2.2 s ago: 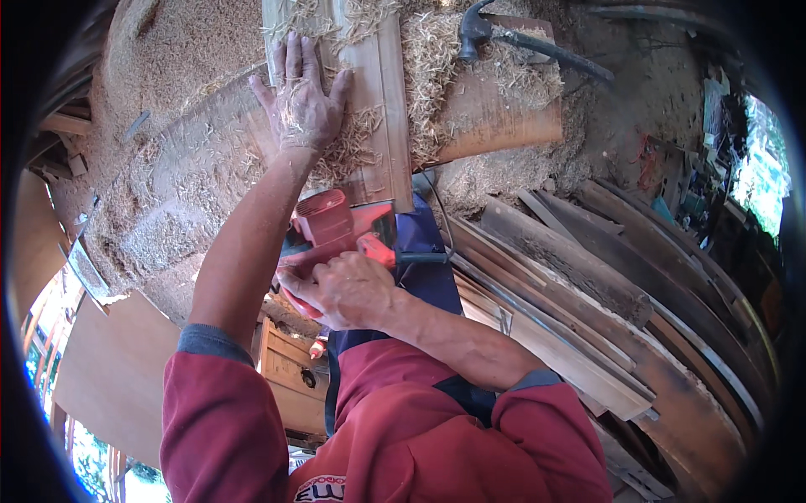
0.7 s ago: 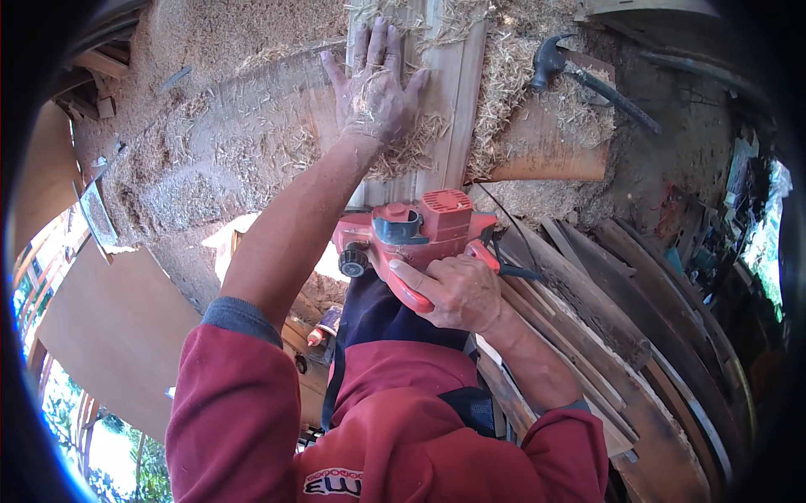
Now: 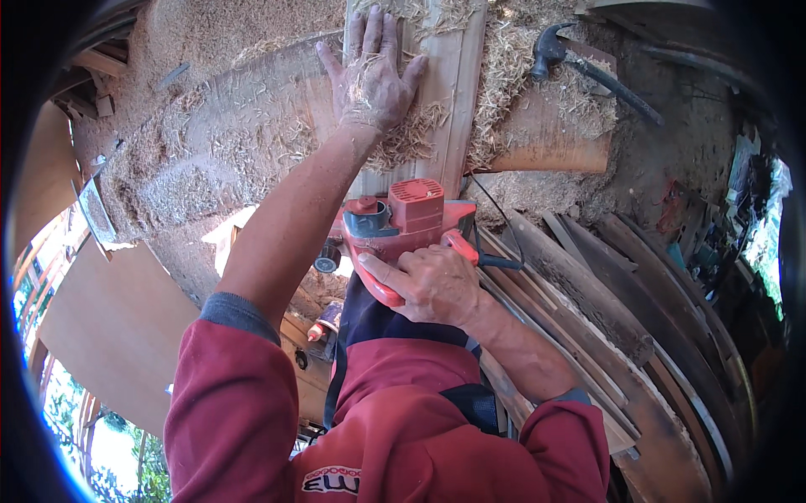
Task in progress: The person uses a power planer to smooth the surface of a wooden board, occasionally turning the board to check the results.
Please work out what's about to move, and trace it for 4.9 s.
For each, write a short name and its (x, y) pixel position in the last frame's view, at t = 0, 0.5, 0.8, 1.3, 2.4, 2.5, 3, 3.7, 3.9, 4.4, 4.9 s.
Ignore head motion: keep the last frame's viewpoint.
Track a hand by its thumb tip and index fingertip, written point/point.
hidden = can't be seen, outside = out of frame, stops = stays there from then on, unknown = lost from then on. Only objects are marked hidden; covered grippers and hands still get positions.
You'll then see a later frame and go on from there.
red electric power planer: (397, 230) (378, 234) (436, 268) (570, 272) (597, 272) (598, 270) (510, 173) (380, 74) (377, 84) (339, 131) (393, 145)
light wooden panel board: (411, 73) (409, 69) (417, 56) (401, 62) (292, 183) (278, 203) (204, 306) (119, 411) (93, 402) (76, 433) (181, 441)
left hand: (425, 60)/(384, 17) (418, 58)/(379, 16) (412, 82)/(375, 39) (359, 203)/(319, 207) (223, 281)/(241, 273) (213, 302)/(228, 291) (206, 393)/(215, 396) (102, 442)/(106, 430) unknown
right hand: (393, 294)/(366, 257) (350, 295)/(321, 267) (431, 330)/(439, 312) (555, 322)/(567, 289) (594, 323)/(614, 292) (597, 322)/(615, 292) (527, 247)/(543, 193) (409, 118)/(401, 63) (399, 139)/(392, 77) (326, 199)/(284, 130) (269, 277)/(259, 293)

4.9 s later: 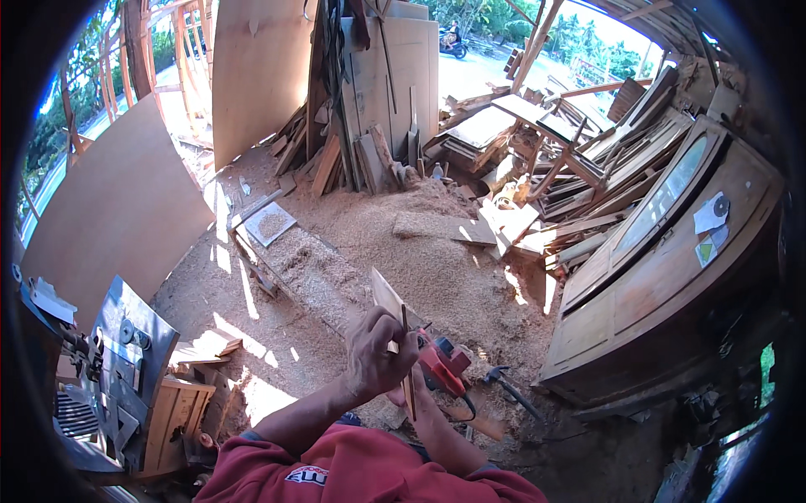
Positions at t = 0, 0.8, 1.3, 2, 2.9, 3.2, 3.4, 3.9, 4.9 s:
light wooden panel board: (395, 321) (401, 339) (332, 345) (339, 320) (339, 334) (334, 321) (331, 311) (402, 297) (406, 361)
left hand: (406, 331)/(393, 327) (424, 398)/(415, 353) (278, 352)/(261, 329) (277, 302)/(258, 299) (290, 328)/(264, 315) (280, 306)/(261, 295) (278, 295)/(261, 286) (386, 335)/(378, 320) (366, 319)/(373, 319)
right hand: (394, 348)/(373, 351) (382, 376)/(371, 378) (373, 344)/(364, 349) (352, 374)/(346, 381) (360, 374)/(359, 378) (371, 361)/(376, 351) (363, 348)/(379, 322) (416, 339)/(435, 293) (433, 403)/(451, 393)

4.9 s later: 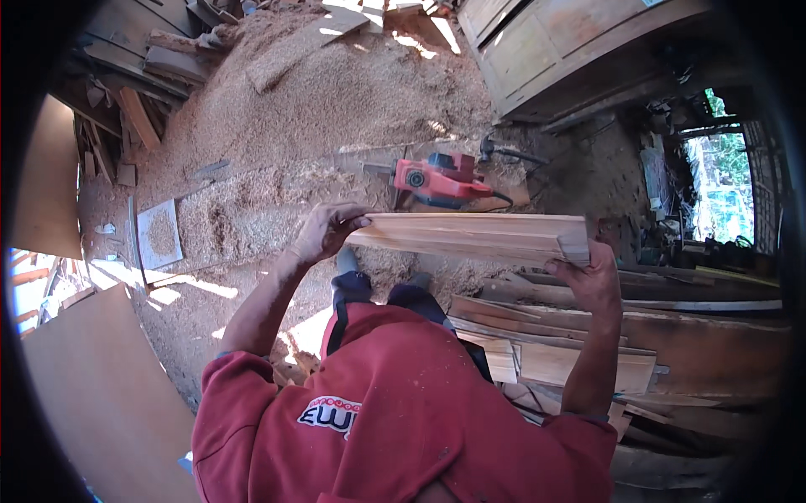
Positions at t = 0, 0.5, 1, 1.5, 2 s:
light wooden panel board: (469, 235) (463, 273) (442, 285) (465, 259) (362, 276)
left hand: (367, 221)/(369, 211) (362, 239)/(362, 229) (329, 250)/(326, 240) (320, 274)/(336, 283) (264, 227)/(276, 221)
right hand: (546, 265)/(549, 241) (547, 316)/(551, 300) (534, 328)/(534, 307) (573, 293)/(576, 286) (515, 309)/(513, 293)

